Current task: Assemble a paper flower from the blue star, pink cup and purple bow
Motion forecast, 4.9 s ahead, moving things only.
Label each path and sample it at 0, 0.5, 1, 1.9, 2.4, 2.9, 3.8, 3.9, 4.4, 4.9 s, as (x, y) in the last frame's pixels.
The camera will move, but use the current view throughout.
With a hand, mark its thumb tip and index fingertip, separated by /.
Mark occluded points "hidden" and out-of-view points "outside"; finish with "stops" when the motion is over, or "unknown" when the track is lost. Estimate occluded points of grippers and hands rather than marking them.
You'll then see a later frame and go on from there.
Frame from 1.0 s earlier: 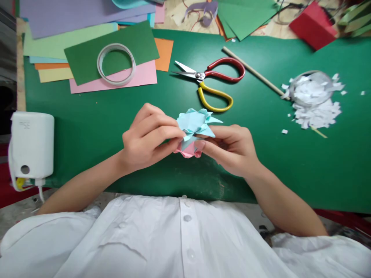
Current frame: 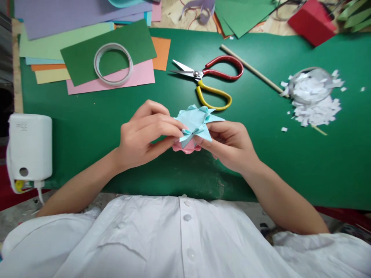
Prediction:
blue and pink paper flower: (193, 129) (179, 126) (185, 127) (185, 128) (183, 130) (185, 133) (186, 131) (186, 131) (189, 129) (190, 129)
left hand: (181, 138)/(184, 141) (171, 119)/(171, 119) (175, 122)/(173, 122) (176, 123)/(173, 123) (175, 119)/(172, 121) (172, 126)/(174, 122) (174, 127)/(176, 124) (174, 126)/(175, 124) (173, 126)/(173, 124) (172, 123)/(171, 125)
right hand: (190, 144)/(192, 146) (177, 151)/(191, 122) (190, 140)/(191, 125) (188, 139)/(190, 126) (190, 137)/(190, 133) (170, 161)/(184, 138) (178, 146)/(187, 129) (180, 145)/(191, 130) (181, 142)/(196, 126) (183, 143)/(198, 125)

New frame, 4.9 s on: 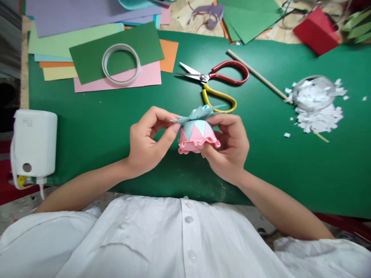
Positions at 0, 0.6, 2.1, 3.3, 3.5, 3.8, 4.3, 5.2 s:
left hand: (180, 125)/(178, 126) (183, 126)/(179, 126) (183, 125)/(179, 127) (185, 126)/(177, 128) (185, 127)/(178, 128) (183, 130)/(181, 129) (183, 134)/(183, 133) (187, 132)/(185, 129)
right hand: (189, 145)/(205, 128) (186, 147)/(201, 128) (188, 147)/(208, 124) (191, 146)/(211, 123) (192, 143)/(211, 122) (192, 142)/(212, 120) (201, 141)/(211, 120) (204, 141)/(203, 125)

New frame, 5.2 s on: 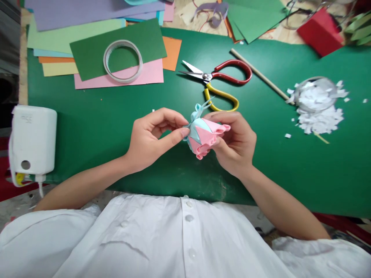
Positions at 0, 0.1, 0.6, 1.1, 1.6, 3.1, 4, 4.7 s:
blue and pink paper flower: (203, 132) (203, 132) (201, 132) (201, 134) (209, 124) (203, 124) (192, 117) (194, 115)
left hand: (190, 131)/(188, 128) (189, 132)/(188, 128) (187, 129)/(185, 128) (189, 129)/(185, 129) (182, 140)/(178, 106) (196, 145)/(180, 137) (189, 145)/(180, 134) (197, 148)/(190, 104)
right hand: (207, 141)/(206, 124) (206, 140)/(205, 124) (201, 143)/(203, 126) (205, 146)/(205, 129) (196, 154)/(215, 132) (207, 152)/(203, 129) (210, 128)/(204, 130) (209, 127)/(209, 135)

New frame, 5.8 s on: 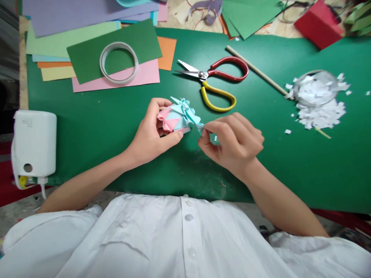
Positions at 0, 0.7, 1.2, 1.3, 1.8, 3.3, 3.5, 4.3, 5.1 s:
blue and pink paper flower: (177, 117) (179, 114) (180, 116) (180, 116) (181, 116) (182, 118) (185, 119) (192, 123) (193, 125)
left hand: (189, 135)/(176, 111) (190, 133)/(179, 105) (189, 135)/(176, 100) (188, 135)/(176, 101) (190, 135)/(178, 103) (189, 136)/(182, 98) unknown
right hand: (205, 128)/(206, 136) (201, 135)/(201, 139) (203, 133)/(202, 140) (202, 133)/(202, 140) (200, 135)/(200, 142) (195, 146)/(200, 143) (201, 137)/(203, 140) (189, 141)/(203, 135) (212, 130)/(211, 109)

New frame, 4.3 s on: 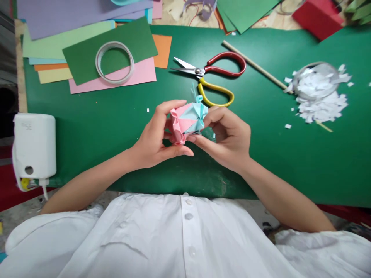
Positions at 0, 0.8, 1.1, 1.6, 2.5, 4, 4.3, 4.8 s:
blue and pink paper flower: (188, 120) (189, 122) (189, 123) (183, 130) (183, 134) (177, 142) stops
left hand: (191, 161)/(187, 103) (189, 150)/(191, 100) (185, 148)/(193, 102) (180, 143)/(194, 112) (183, 134)/(191, 121) (181, 136)/(192, 135) (182, 136)/(192, 137) (187, 141)/(193, 138)
right hand: (186, 138)/(200, 132) (209, 127)/(208, 106) (203, 128)/(202, 99) (203, 144)/(204, 126) (192, 141)/(196, 147) (187, 147)/(191, 151) (189, 145)/(191, 148) (184, 148)/(190, 153)

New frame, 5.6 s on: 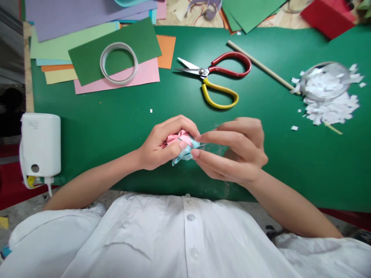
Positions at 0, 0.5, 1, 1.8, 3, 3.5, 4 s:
left hand: (192, 146)/(198, 142) (186, 139)/(196, 140) (186, 143)/(196, 141) (186, 143)/(195, 144) (185, 136)/(192, 140) (187, 148)/(192, 147) (189, 147)/(195, 146)
right hand: (194, 147)/(193, 154) (187, 146)/(192, 157) (193, 149)/(191, 158) (187, 152)/(187, 153) (196, 146)/(199, 146) (193, 151)/(196, 144) (196, 145)/(197, 143)

